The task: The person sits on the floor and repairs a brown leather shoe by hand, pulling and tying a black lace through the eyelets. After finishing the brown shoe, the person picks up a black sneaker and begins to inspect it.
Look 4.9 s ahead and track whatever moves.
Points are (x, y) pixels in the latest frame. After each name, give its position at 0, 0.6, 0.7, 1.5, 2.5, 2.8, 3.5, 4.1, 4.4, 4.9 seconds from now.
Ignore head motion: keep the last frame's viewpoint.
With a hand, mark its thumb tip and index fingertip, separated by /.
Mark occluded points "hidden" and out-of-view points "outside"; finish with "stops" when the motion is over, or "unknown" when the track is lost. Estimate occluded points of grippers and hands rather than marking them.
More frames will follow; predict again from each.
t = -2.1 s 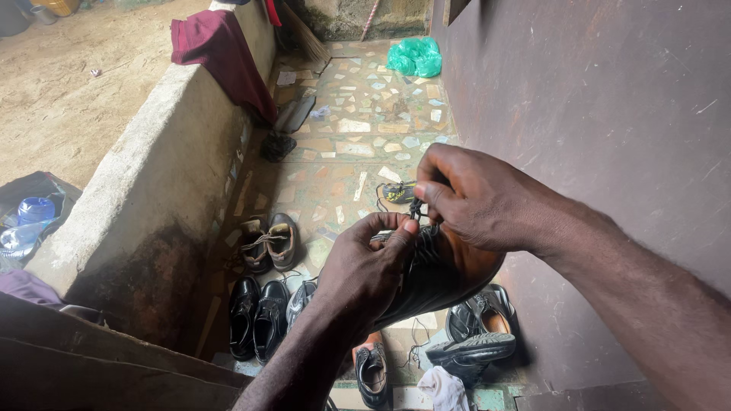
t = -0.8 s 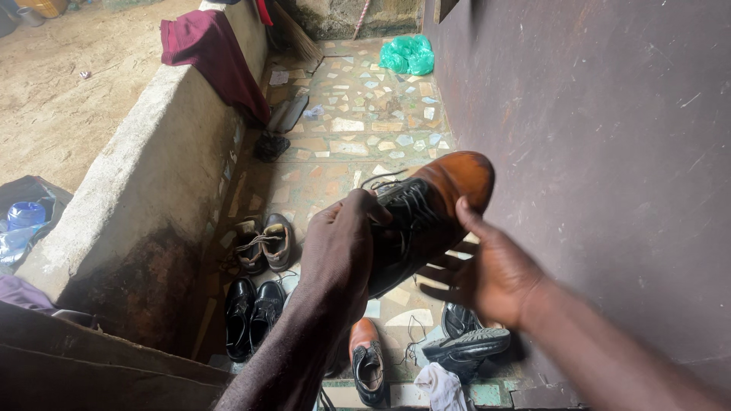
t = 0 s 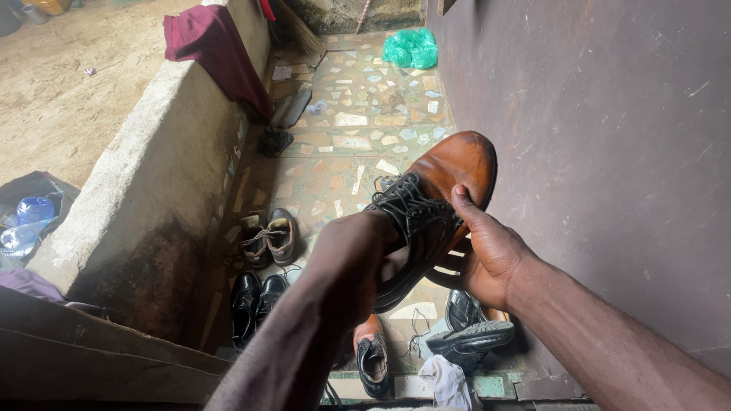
brown and black leather shoe: (428, 211) (412, 242) (413, 243) (404, 252) (407, 267) (401, 260) (395, 277) (406, 283) (403, 279) (401, 277)
black lace-up shoe with grey sole: (471, 341) (471, 341) (471, 341) (471, 341) (471, 341) (471, 341) (430, 216) (426, 237) (409, 247) (409, 247)
black shoe with tan insole: (493, 312) (493, 312) (493, 312) (493, 312) (493, 312) (493, 312) (493, 312) (471, 238) (465, 247) (467, 251)
left hand: (395, 227)/(405, 233) (370, 258)/(383, 271) (375, 259)/(385, 278) (353, 231)/(361, 247) (394, 268)/(388, 270) (393, 260)/(393, 264) (392, 275)/(391, 278) (401, 283)/(397, 287) (399, 282)/(392, 287) (399, 279)/(387, 286)
right hand: (458, 185)/(437, 214) (434, 211)/(420, 247) (437, 210)/(419, 243) (423, 217)/(407, 257) (455, 268)/(449, 287) (456, 258)/(452, 278) (462, 246)/(469, 253) (446, 236)/(461, 244) (448, 231)/(463, 235) (455, 277)/(465, 272)

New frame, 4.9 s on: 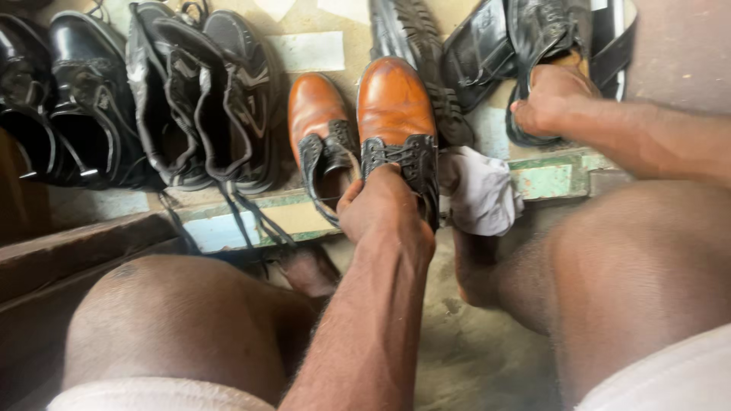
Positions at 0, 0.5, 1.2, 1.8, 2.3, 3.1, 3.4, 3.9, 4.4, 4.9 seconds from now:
brown and black leather shoe: (399, 146) (398, 152) (377, 135) (386, 134) (404, 132) (476, 48) (582, 56) hidden hidden hidden
black shoelace: (445, 130) (445, 130) (445, 130) (445, 130) (445, 130) (445, 130) (445, 130) (445, 130) (455, 130) (417, 168)
black lace-up shoe with grey sole: (417, 57) (417, 57) (439, 55) hidden hidden hidden hidden hidden hidden hidden
black shoe with tan insole: (551, 40) (482, 62) (511, 45) hidden hidden hidden hidden hidden hidden hidden
black leather sandal: (477, 51) (477, 51) (477, 51) (477, 51) (489, 82) hidden hidden hidden hidden hidden
black leather sandal with white label: (608, 51) (608, 51) (608, 51) (608, 51) (523, 121) hidden hidden hidden hidden hidden
left hand: (398, 163)/(371, 174) (387, 163)/(360, 177) (366, 160)/(336, 174) (373, 155)/(348, 171) (389, 157)/(363, 169) (457, 49)/(467, 59) (537, 67)/(519, 78) (409, 121)/(408, 120) (359, 158)/(358, 166) (315, 132)/(317, 149)
right hand: (512, 111)/(533, 92) (440, 94)/(474, 76) (447, 91)/(504, 65) (523, 77)/(571, 66) (516, 73)/(539, 92) (497, 128)/(495, 23) (559, 94)/(575, 33) (483, 120)/(476, 111) (426, 191)/(405, 165) (426, 145)/(415, 134)

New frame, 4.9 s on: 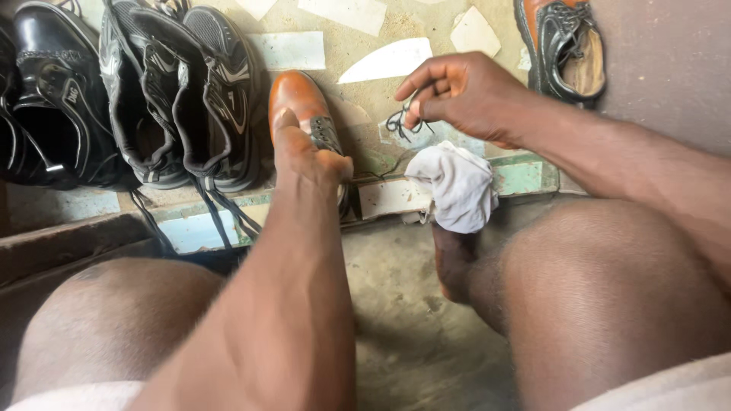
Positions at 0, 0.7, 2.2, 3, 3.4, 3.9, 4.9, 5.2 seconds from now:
brown and black leather shoe: (306, 128) (227, 76) hidden hidden hidden hidden hidden hidden
left hand: (295, 101)/(301, 122) (261, 144)/(223, 124) unknown
right hand: (415, 110)/(403, 99) outside unknown

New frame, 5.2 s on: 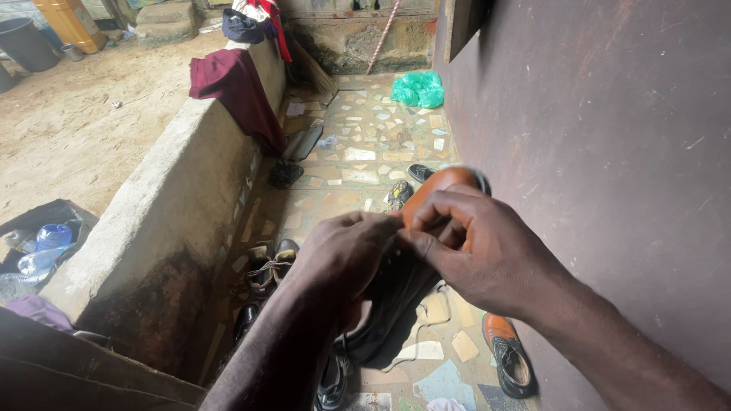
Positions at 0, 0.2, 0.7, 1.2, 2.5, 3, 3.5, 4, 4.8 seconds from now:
brown and black leather shoe: (405, 268) (401, 306) (403, 340) (411, 365) (405, 312) (405, 297) (424, 283) (397, 263) (370, 229)
black shoelace: (428, 320) (428, 329) (415, 306) (403, 304) (435, 364) (425, 248) (463, 218) (460, 232) (384, 285)
left hand: (396, 220)/(398, 241) (408, 221)/(410, 244) (370, 335)/(365, 319) (375, 321)/(372, 343) (396, 247)/(373, 269) (408, 270)/(377, 271) (411, 273)/(383, 257) (359, 251)/(348, 247) (331, 205)/(320, 205)
right hand: (406, 244)/(419, 244) (417, 256)/(411, 258) (400, 248)/(406, 268) (409, 269)/(415, 281) (409, 266)/(419, 256) (437, 205)/(438, 211) (533, 100)/(531, 111) (497, 151)/(487, 159) (398, 294)/(404, 268)

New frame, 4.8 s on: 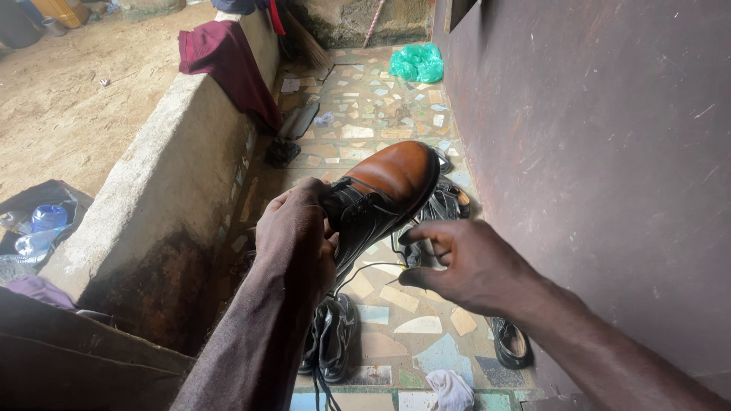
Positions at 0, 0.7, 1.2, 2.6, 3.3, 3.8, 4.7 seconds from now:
brown and black leather shoe: (368, 208) (373, 267) (381, 271) (333, 308) (289, 271) (275, 260) (312, 340)
black shoelace: (383, 264) (410, 231) (432, 219) (401, 275) (379, 284) (356, 258) (412, 284)
left hand: (327, 184)/(316, 185) (332, 257)/(327, 255) (347, 255)/(336, 249) (317, 290)/(304, 287) (283, 248)/(275, 236) (259, 230)/(250, 222) (287, 316)/(287, 309)
right hand: (396, 272)/(402, 247) (424, 184)/(436, 218) (458, 163)/(468, 186) (435, 248)/(449, 249) (444, 298)/(460, 302) (422, 257)/(463, 276) (419, 234)/(429, 259)

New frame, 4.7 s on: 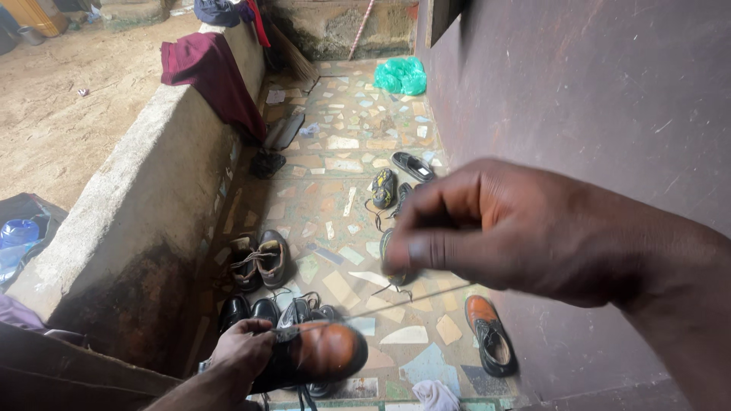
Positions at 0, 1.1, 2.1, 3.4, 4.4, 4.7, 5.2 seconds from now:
brown and black leather shoe: (299, 354) (305, 332) (268, 316) (366, 278) stops
black shoelace: (394, 299) (385, 252) (389, 246) (418, 333) (419, 329) (412, 323) (410, 329)
left hand: (274, 329)/(274, 323) (274, 325)/(270, 322) (219, 309)/(223, 327) (338, 229)/(324, 246) (353, 225)/(340, 234) (332, 229)/(330, 238) (351, 245)/(343, 248)
right hand: (400, 250)/(412, 273) (475, 100)/(459, 137) (476, 193)/(485, 198) (362, 244)/(376, 255) (362, 237)/(377, 246) (365, 240)/(363, 220) (377, 235)/(382, 238)

